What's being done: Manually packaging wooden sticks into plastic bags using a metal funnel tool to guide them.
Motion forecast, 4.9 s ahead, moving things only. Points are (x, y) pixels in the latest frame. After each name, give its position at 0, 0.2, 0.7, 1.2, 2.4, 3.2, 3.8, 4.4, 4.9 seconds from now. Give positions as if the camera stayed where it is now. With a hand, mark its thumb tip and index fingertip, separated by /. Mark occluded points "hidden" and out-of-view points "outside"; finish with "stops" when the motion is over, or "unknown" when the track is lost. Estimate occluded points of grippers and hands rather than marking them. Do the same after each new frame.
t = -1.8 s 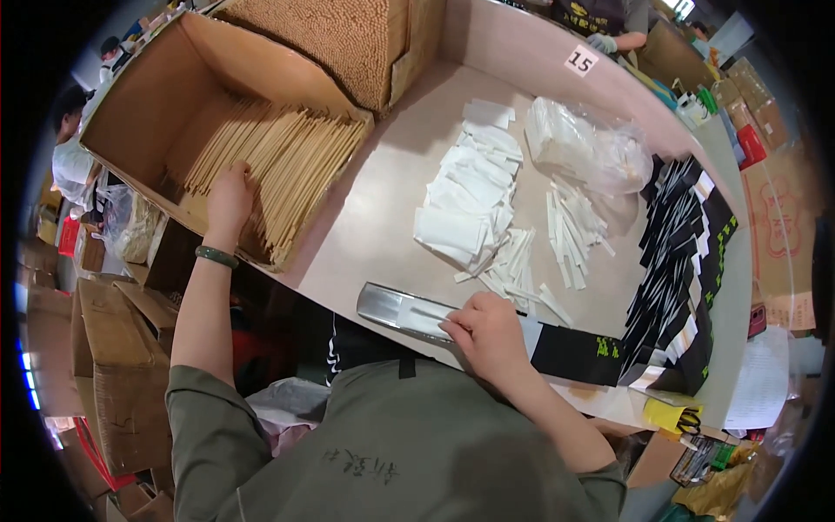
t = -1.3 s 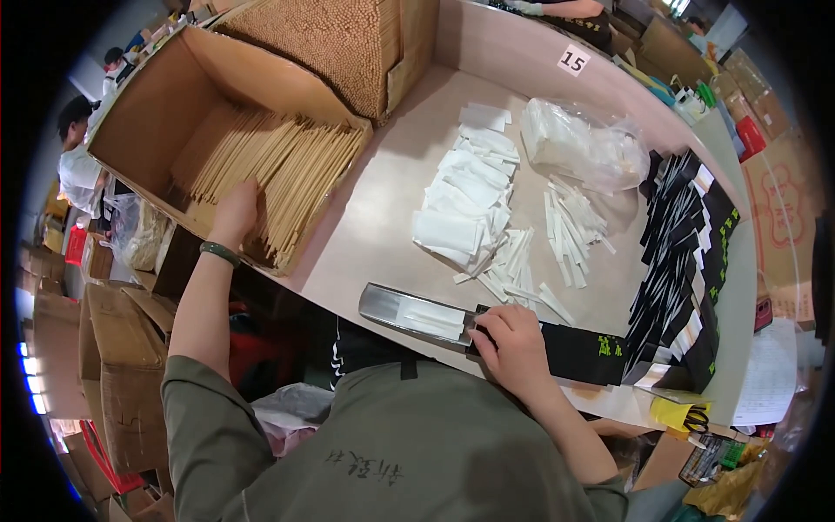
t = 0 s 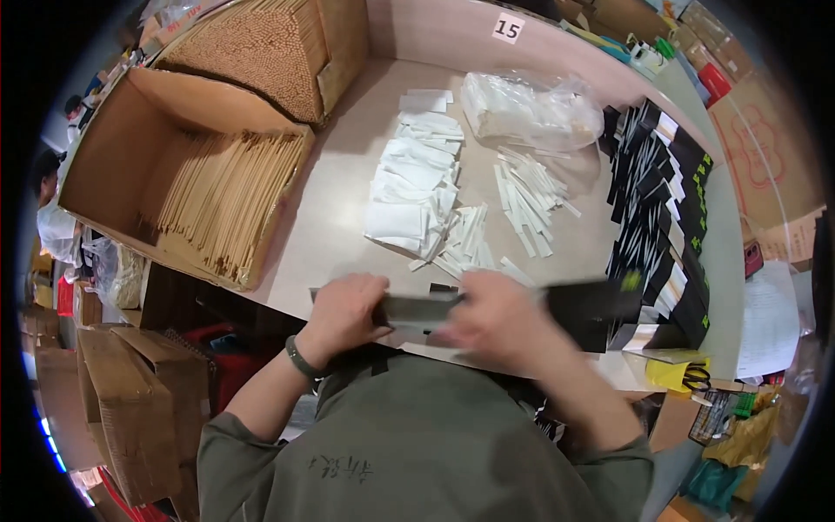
metal funnel tool: (398, 311) (400, 283) (415, 302) (408, 325) (385, 305) (385, 305) (408, 314) (489, 357) (409, 320)
black packaging sleeve: hidden (517, 322) (540, 324) (539, 325) (524, 329) (522, 320) (526, 329) hidden hidden
pair of wooden chopsticks: hidden hidden hidden hidden (188, 182) (389, 303) hidden hidden hidden
white napkin with wrapped toothpick: hidden hidden hidden hidden (397, 264) (406, 299) hidden hidden hidden
left hand: (382, 330)/(386, 290) (391, 347)/(389, 318) (399, 330)/(394, 292) (391, 341)/(405, 293) (220, 232)/(228, 234) (356, 306)/(357, 302) (405, 307)/(395, 258) (455, 382)/(458, 353) (387, 343)/(395, 302)
right hand: (467, 332)/(467, 325) (573, 286)/(591, 269) (462, 318)/(480, 323) (463, 314)/(474, 319) (425, 279)/(427, 277) (447, 342)/(462, 325) (451, 346)/(445, 318) (484, 342)/(487, 311) (462, 315)/(476, 319)

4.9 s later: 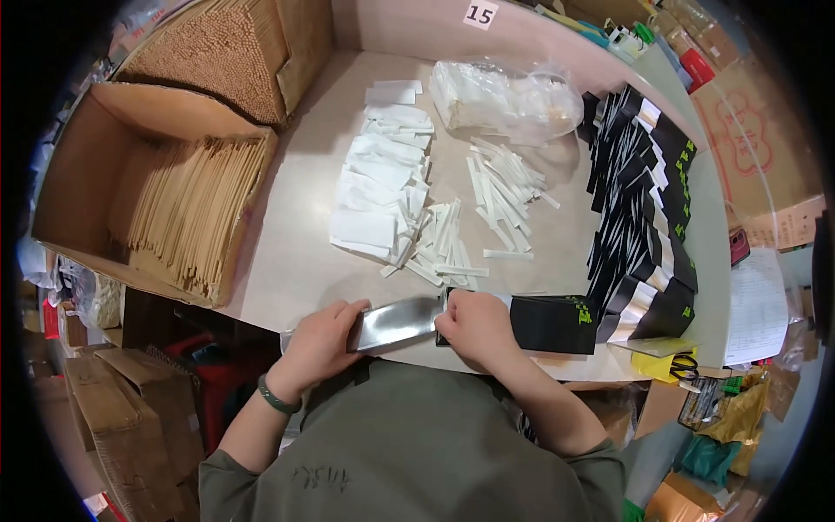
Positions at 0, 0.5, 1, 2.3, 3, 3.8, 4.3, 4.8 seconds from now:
metal funnel tool: (385, 325) (361, 317) (361, 317) (371, 308) (434, 312) (349, 312) stops
black packaging sleeve: (518, 322) (490, 328) (490, 328) (517, 321) hidden hidden hidden hidden
black packaging sleeve: hidden hidden hidden hidden (532, 323) (505, 325) stops
white napkin with wrapped toothpick: hidden hidden hidden hidden hidden hidden (369, 246) (354, 307)
left hand: (364, 349)/(368, 308) (223, 235)/(213, 218) (212, 239)/(205, 237) (361, 325)/(363, 285) (409, 353)/(403, 326) (256, 250)/(247, 229) (205, 240)/(202, 242) (295, 282)/(300, 281)
right hand: (438, 316)/(453, 319) (455, 260)/(468, 256) (396, 273)/(404, 272) (407, 344)/(402, 329) (447, 327)/(462, 308) (508, 265)/(512, 257) (397, 256)/(402, 248) (385, 322)/(390, 311)

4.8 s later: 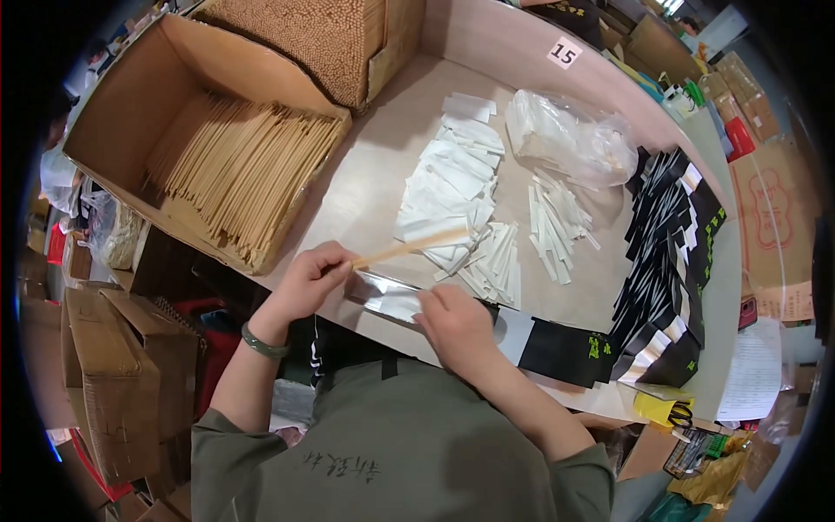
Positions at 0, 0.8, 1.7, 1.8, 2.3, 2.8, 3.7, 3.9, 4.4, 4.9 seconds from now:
metal funnel tool: (391, 298) (416, 295) (429, 304) (430, 311) (401, 314) (401, 314) (401, 314) (401, 314) (412, 305) (495, 358)
black packaging sleeve: hidden hidden (549, 347) (544, 346) (524, 337) (524, 337) (536, 338) (530, 336) (537, 345) hidden
pair of wooden chopsticks: hidden hidden hidden hidden hidden hidden (385, 312) (437, 315) hidden hidden
white napkin with wrapped toothpick: hidden hidden hidden hidden hidden (433, 232) (413, 314) hidden hidden hidden
left hand: (344, 268)/(348, 267) (439, 330)/(442, 283) (419, 329)/(414, 301) (415, 335)/(415, 299) (377, 287)/(379, 243) (256, 206)/(252, 211) (339, 298)/(338, 298) (421, 316)/(419, 307) (408, 324)/(418, 280) (468, 391)/(466, 362)
right hand: (425, 324)/(433, 314) (467, 347)/(470, 324) (476, 329)/(495, 332) (476, 323)/(491, 330) (510, 261)/(512, 251) (457, 238)/(460, 235) (452, 350)/(468, 333) (453, 349)/(469, 332) (463, 347)/(459, 321) (501, 347)/(509, 323)

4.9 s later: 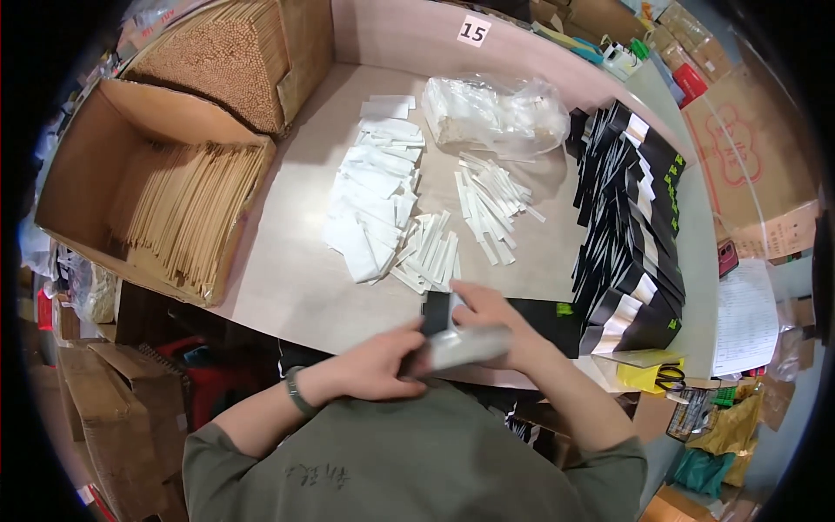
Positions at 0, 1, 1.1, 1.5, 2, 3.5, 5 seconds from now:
metal funnel tool: (454, 350) (358, 318) (358, 318) (358, 318) (358, 318) (356, 300) (345, 319)
black packaging sleeve: (511, 321) (486, 326) (486, 326) (486, 326) (486, 326) (537, 278) hidden
pile of white napkins: (374, 189) (378, 181) (368, 167) stops
left hand: (420, 387)/(415, 358) (366, 266)/(373, 229) (373, 244)/(374, 210) (207, 247)/(199, 241) (188, 231)/(187, 233) (340, 312)/(332, 285) (264, 251)/(252, 223)
right hand: (452, 337)/(458, 311) (471, 225)/(484, 230) (474, 227)/(485, 227) (463, 247)/(468, 244) (386, 299)/(387, 293) (448, 296)/(454, 286) (437, 263)/(447, 261)

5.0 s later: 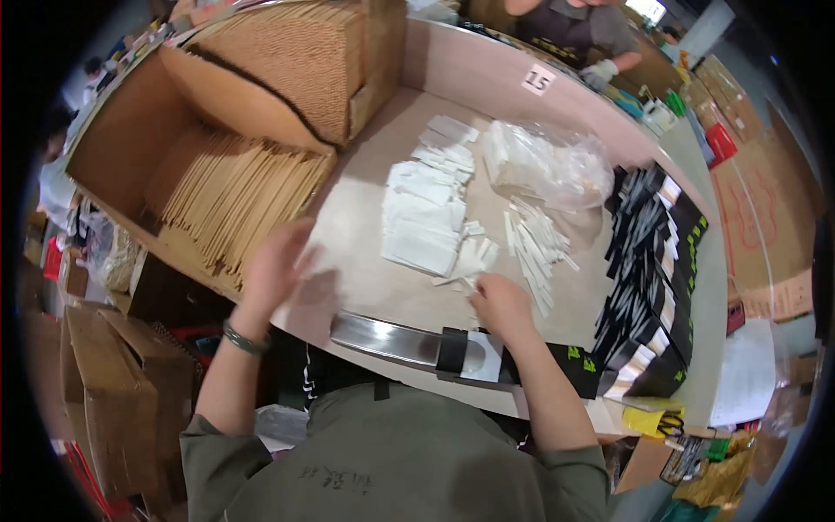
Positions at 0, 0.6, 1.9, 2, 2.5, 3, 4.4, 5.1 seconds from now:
metal funnel tool: (386, 339) (386, 339) (394, 311) (399, 328) (445, 334) (421, 334) (397, 336) (397, 336)
black packaging sleeve: hidden hidden hidden hidden (502, 360) (535, 365) stops
pair of wooden chopsticks: hidden hidden hidden hidden hidden hidden (227, 163) (420, 299)
white napkin with wrapped toothpick: hidden hidden hidden hidden hidden hidden (405, 344) (422, 342)
left hand: (317, 259)/(308, 230) (244, 238)/(242, 242) (409, 347)/(409, 297) (387, 345)/(390, 299) (419, 386)/(428, 360) (390, 361)/(387, 329) (238, 238)/(241, 235) (364, 311)/(373, 309)
right hand: (478, 299)/(487, 298) (439, 286)/(448, 289) (446, 367)/(452, 339) (443, 369)/(442, 339) (535, 359)/(552, 333) (460, 353)/(481, 362) (430, 362)/(440, 356) (470, 383)/(484, 367)

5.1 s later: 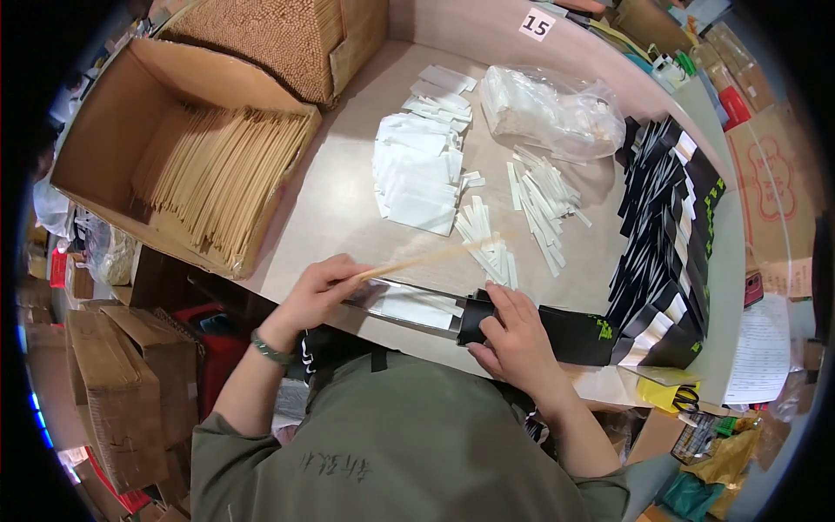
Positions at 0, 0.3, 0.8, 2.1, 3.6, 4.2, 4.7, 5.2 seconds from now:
metal funnel tool: (402, 304) (402, 304) (402, 304) (410, 302) (380, 308) (380, 308) (380, 308) (389, 279)
pair of wooden chopsticks: (417, 260) (400, 275) (393, 299) hidden hidden hidden hidden hidden
pair of wooden chopsticks: hidden hidden hidden hidden hidden hidden (378, 255) (404, 287)
white napkin with wrapped toothpick: hidden hidden hidden hidden hidden (419, 216) (383, 304) hidden
left hand: (356, 276)/(367, 273) (329, 291)/(335, 289) (324, 296)/(327, 295) (424, 321)/(431, 276) (352, 268)/(349, 223) (225, 199)/(223, 197) (325, 277)/(329, 279) (379, 282)/(375, 270)
right hand: (475, 350)/(489, 332) (464, 344)/(464, 318) (457, 339)/(474, 305) (458, 338)/(452, 318) (468, 270)/(481, 272) (434, 235)/(441, 229) (407, 318)/(414, 311) (441, 337)/(455, 319)

